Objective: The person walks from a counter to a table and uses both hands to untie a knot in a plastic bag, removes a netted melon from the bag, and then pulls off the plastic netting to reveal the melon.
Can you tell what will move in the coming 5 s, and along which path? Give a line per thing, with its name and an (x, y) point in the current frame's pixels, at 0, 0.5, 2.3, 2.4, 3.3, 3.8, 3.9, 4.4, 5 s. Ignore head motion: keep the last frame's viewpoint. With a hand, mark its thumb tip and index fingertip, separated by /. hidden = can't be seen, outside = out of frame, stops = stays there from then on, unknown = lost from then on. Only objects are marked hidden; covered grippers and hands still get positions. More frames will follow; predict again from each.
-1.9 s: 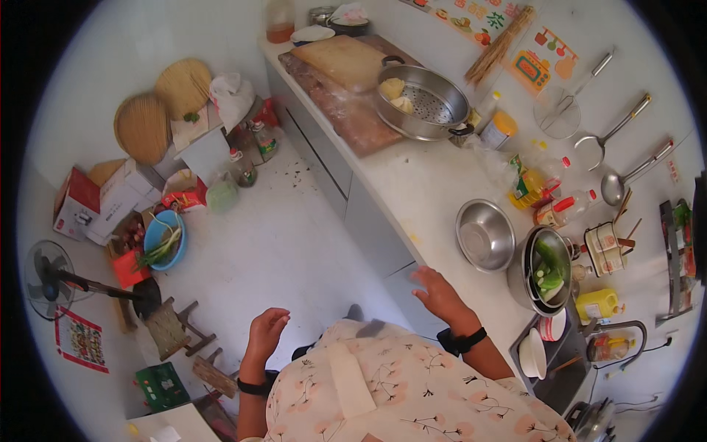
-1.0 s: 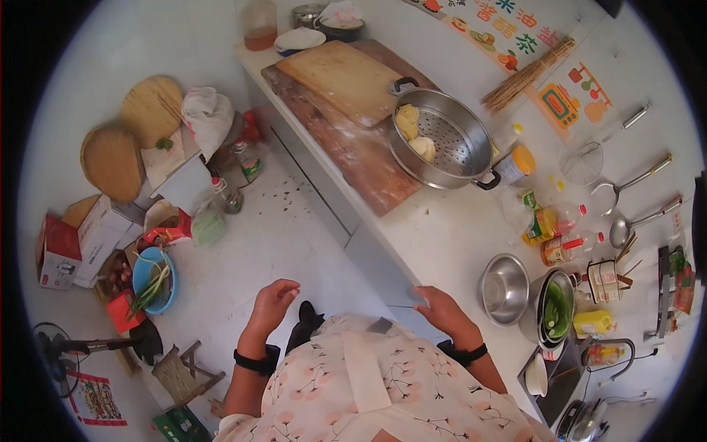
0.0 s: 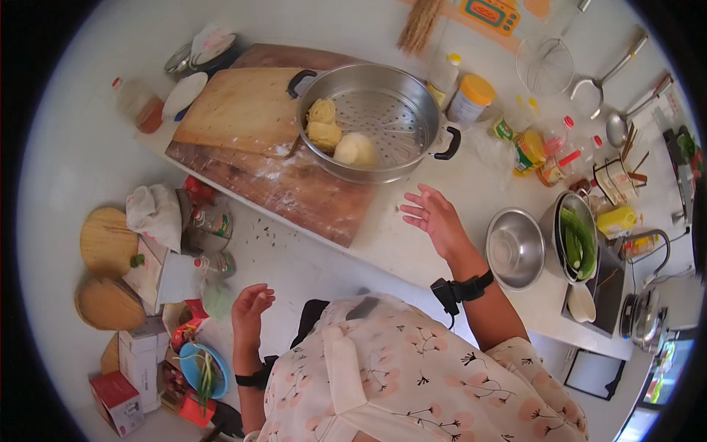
left hand: (263, 293)/(265, 287) (264, 250)/(270, 245) (250, 238)/(256, 234) (250, 238)/(256, 234) (264, 235)/(266, 239) (301, 249)/(293, 247) (308, 255)/(302, 251) (407, 316)/(408, 317) (478, 364)/(475, 365)
right hand: (424, 195)/(417, 188) (420, 177)/(416, 176) (358, 168)/(367, 140) (358, 169)/(367, 140) (382, 175)/(392, 171) (416, 285)/(417, 286) (428, 303)/(429, 305) (453, 421)/(452, 420) outside

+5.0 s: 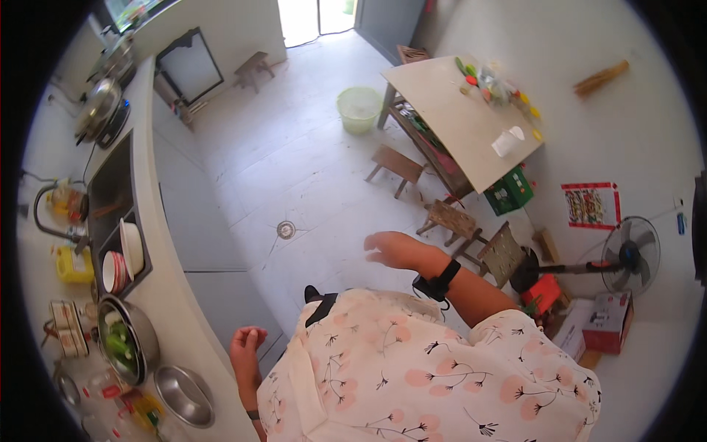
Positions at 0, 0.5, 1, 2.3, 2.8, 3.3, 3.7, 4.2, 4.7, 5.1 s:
left hand: (252, 330)/(256, 331) (235, 277)/(238, 278) (262, 203)/(265, 206) (298, 77)/(299, 81) (335, 58)/(335, 62) (370, 48)/(373, 54) (366, 43)/(368, 47) (376, 44)/(378, 47) (410, 50)/(411, 54) (425, 60)/(425, 63)
right hand: (370, 259)/(370, 250) (366, 274)/(367, 265) (382, 235)/(385, 228) (375, 148)/(380, 149) (405, 147)/(409, 147) (414, 143)/(418, 146) (416, 112)/(421, 115) (437, 105)/(441, 110) (473, 112)/(475, 115) (492, 114)/(493, 116)

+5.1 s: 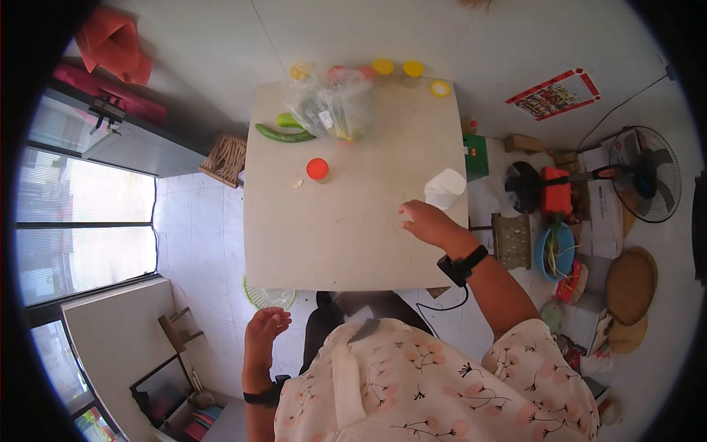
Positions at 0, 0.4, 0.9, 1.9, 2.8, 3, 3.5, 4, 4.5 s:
clear plastic bag with green produce: (331, 108) (331, 108) (331, 108) (316, 110) (329, 105) (329, 105) (334, 114) (352, 143) (351, 156)
left hand: (275, 316)/(280, 311) (279, 310)/(284, 307) (280, 316)/(284, 314) (286, 316)/(289, 315) (281, 294)/(284, 293) (287, 298)/(290, 297) (291, 300)/(295, 298) (297, 272)/(301, 268) (352, 204)/(348, 177)
right hand: (403, 225)/(403, 215) (381, 164)/(379, 153) (356, 117)/(345, 97) (342, 117)/(353, 108) (367, 94)/(373, 91) (365, 87)/(368, 83) (360, 76)/(361, 71) (387, 118)/(383, 113) (386, 181)/(382, 176)

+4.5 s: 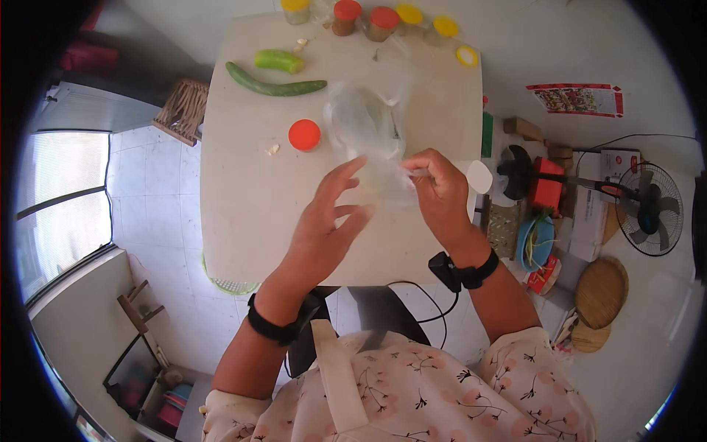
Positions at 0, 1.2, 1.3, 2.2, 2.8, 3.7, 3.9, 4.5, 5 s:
clear plastic bag with green produce: (369, 130) (380, 154) (378, 154) (375, 146) (375, 143) (376, 142) (380, 141) (403, 135) (403, 135)
empty thin clear plastic bag: hidden hidden hidden (376, 232) (367, 232) (365, 220) (359, 215) (386, 207) (380, 224)
left hand: (367, 208)/(361, 163) (367, 240)/(368, 229) (367, 239)/(374, 223) (370, 284)/(385, 277) (368, 287)/(381, 278) (357, 269)/(370, 252) (353, 267)/(366, 250) (377, 189)/(388, 167) (364, 187)/(378, 173)
right hand: (414, 174)/(409, 167) (455, 176)/(451, 173) (451, 179)/(448, 173) (368, 163)/(372, 157) (364, 162)/(369, 148) (385, 166)/(405, 136) (395, 189)/(404, 173) (405, 179)/(393, 174) (405, 181)/(398, 171)

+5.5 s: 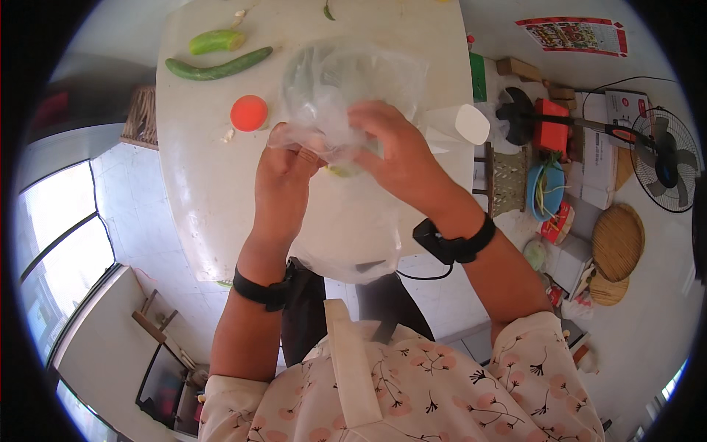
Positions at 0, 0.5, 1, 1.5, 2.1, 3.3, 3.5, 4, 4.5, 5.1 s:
empty thin clear plastic bag: (347, 204) (347, 204) (345, 206) (348, 208) (346, 210) (352, 206) (356, 210) (355, 219) (358, 213) (354, 216)
left hand: (320, 142)/(323, 139) (331, 145)/(323, 139) (328, 141)/(323, 139) (320, 130)/(321, 145) (303, 127)/(314, 140) (313, 153)/(322, 142) (322, 172)/(339, 158) (332, 183)/(343, 181) (340, 172)/(342, 147) (330, 159)/(334, 157)
right hand: (358, 146)/(351, 128) (352, 138)/(351, 127) (344, 128)/(347, 120) (340, 140)/(347, 139) (338, 149)/(325, 136) (366, 140)/(354, 127) (370, 160)/(354, 146) (355, 161)/(354, 155) (358, 156)/(353, 152) (348, 169)/(354, 163)

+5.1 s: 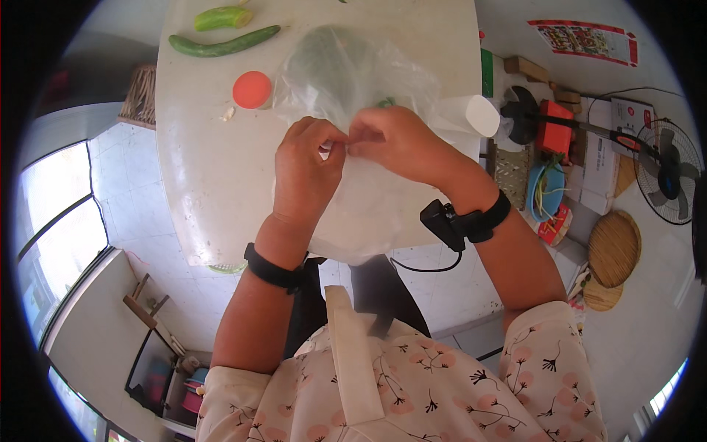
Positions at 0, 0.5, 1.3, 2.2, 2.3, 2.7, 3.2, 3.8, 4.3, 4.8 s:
empty thin clear plastic bag: (356, 201) (357, 202) (367, 217) (339, 217) (341, 215) (343, 212) (340, 216) (330, 221) (324, 210) (335, 204)
left hand: (335, 140)/(338, 138) (336, 142)/(337, 140) (343, 146)/(346, 156) (336, 155)/(337, 155) (334, 155)/(335, 155) (333, 158)/(336, 153) (353, 150)/(341, 150) (323, 136)/(330, 142) (318, 128)/(332, 130) (343, 132)/(338, 127)
right hand: (352, 151)/(360, 145) (359, 153)/(359, 150) (353, 151)/(360, 149) (350, 150)/(347, 146) (349, 148)/(348, 146) (354, 149)/(357, 152) (360, 150)/(360, 145) (353, 152)/(341, 142) (351, 136)/(354, 132) (355, 141)/(364, 137)

